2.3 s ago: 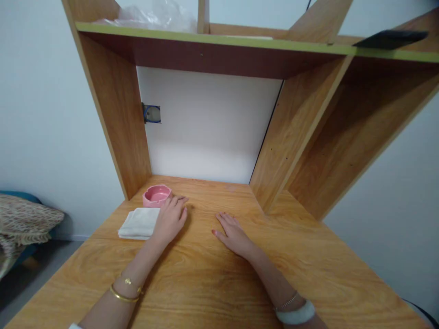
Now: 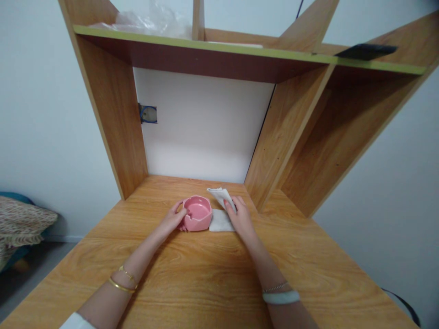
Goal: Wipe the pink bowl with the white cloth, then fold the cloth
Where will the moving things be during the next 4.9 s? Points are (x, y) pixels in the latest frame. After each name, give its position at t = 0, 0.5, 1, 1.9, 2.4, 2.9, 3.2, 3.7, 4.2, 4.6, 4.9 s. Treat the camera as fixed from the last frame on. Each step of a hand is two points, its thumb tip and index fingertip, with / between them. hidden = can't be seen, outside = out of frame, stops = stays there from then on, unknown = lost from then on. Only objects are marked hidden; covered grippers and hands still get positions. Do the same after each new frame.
pink bowl: (197, 213) (198, 217) (202, 217) (206, 210) (203, 212) (203, 207) (203, 211) (203, 213) (204, 205) (205, 211) (206, 214)
white cloth: (222, 209) (209, 209) (216, 221) (219, 221) (218, 219) (216, 219) (218, 219) (216, 221) (216, 218) (220, 220) (221, 220)
left hand: (190, 209)/(189, 201) (196, 215)/(195, 199) (204, 222)/(204, 200) (210, 228)/(202, 212) (204, 223)/(199, 206) (210, 225)/(195, 197) (206, 227)/(196, 197) (203, 221)/(189, 193) (209, 223)/(194, 201) (207, 224)/(199, 205) (204, 227)/(198, 202)
right hand: (226, 202)/(222, 203) (213, 208)/(214, 204) (215, 215)/(216, 203) (218, 210)/(230, 194) (218, 212)/(227, 195) (216, 209)/(225, 195) (218, 210)/(229, 193) (217, 213)/(225, 194) (214, 209)/(226, 195) (219, 209)/(235, 192) (218, 211)/(233, 192)

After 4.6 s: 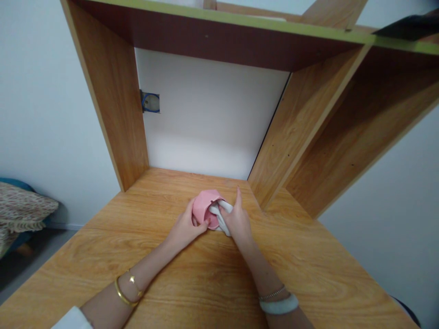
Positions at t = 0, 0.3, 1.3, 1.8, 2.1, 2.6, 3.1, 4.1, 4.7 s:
pink bowl: (207, 207) (208, 211) (206, 208) (206, 210) (213, 199) (207, 205) (208, 212) (206, 209) (210, 200)
left hand: (208, 221)/(201, 200) (206, 224)/(200, 197) (206, 223)/(195, 194) (204, 222)/(200, 194) (211, 223)/(192, 192) (206, 217)/(198, 195) (204, 221)/(202, 196) (203, 220)/(200, 197) (208, 217)/(194, 192)

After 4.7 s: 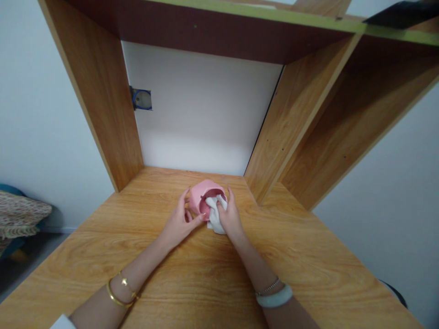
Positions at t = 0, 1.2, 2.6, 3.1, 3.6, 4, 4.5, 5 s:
pink bowl: (206, 197) (205, 198) (186, 193) (185, 192) (200, 198) (219, 190) (240, 197) (242, 199)
white cloth: (215, 214) (214, 217) (210, 234) (192, 241) stops
left hand: (204, 215)/(190, 190) (207, 218)/(193, 191) (181, 196)/(179, 200) (179, 196)/(177, 197) (195, 202)/(189, 194) (193, 203)/(195, 201) (191, 208)/(182, 227) (191, 212)/(175, 230)
right hand: (218, 202)/(227, 187) (216, 202)/(225, 187) (231, 208)/(226, 203) (218, 206)/(213, 198) (212, 204)/(209, 193) (234, 194)/(227, 195) (252, 198)/(247, 201) (253, 198)/(249, 203)

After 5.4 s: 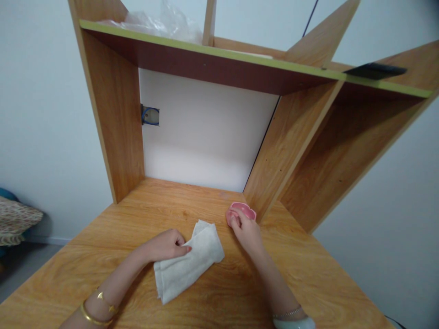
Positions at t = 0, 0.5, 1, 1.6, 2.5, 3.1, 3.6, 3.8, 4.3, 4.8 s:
white cloth: (190, 261) (185, 246) (231, 225) (210, 223) (210, 232) (205, 234) (194, 231) (196, 233) (197, 235) (249, 247)
left hand: (194, 249)/(174, 255) (190, 223)/(197, 234) (196, 249)/(204, 241) (160, 215)/(164, 221) (185, 236)/(200, 229) (179, 223)/(181, 234) (185, 223)/(182, 230) (178, 226)/(177, 233) (179, 236)/(181, 221) (184, 234)/(186, 229)
right hand: (233, 216)/(229, 212) (186, 281)/(184, 233) (242, 210)/(243, 206) (232, 216)/(232, 216) (231, 217)/(232, 216) (224, 220)/(226, 213) (207, 232)/(205, 219) (218, 225)/(215, 219) (214, 236)/(215, 233) (268, 246)/(267, 247)

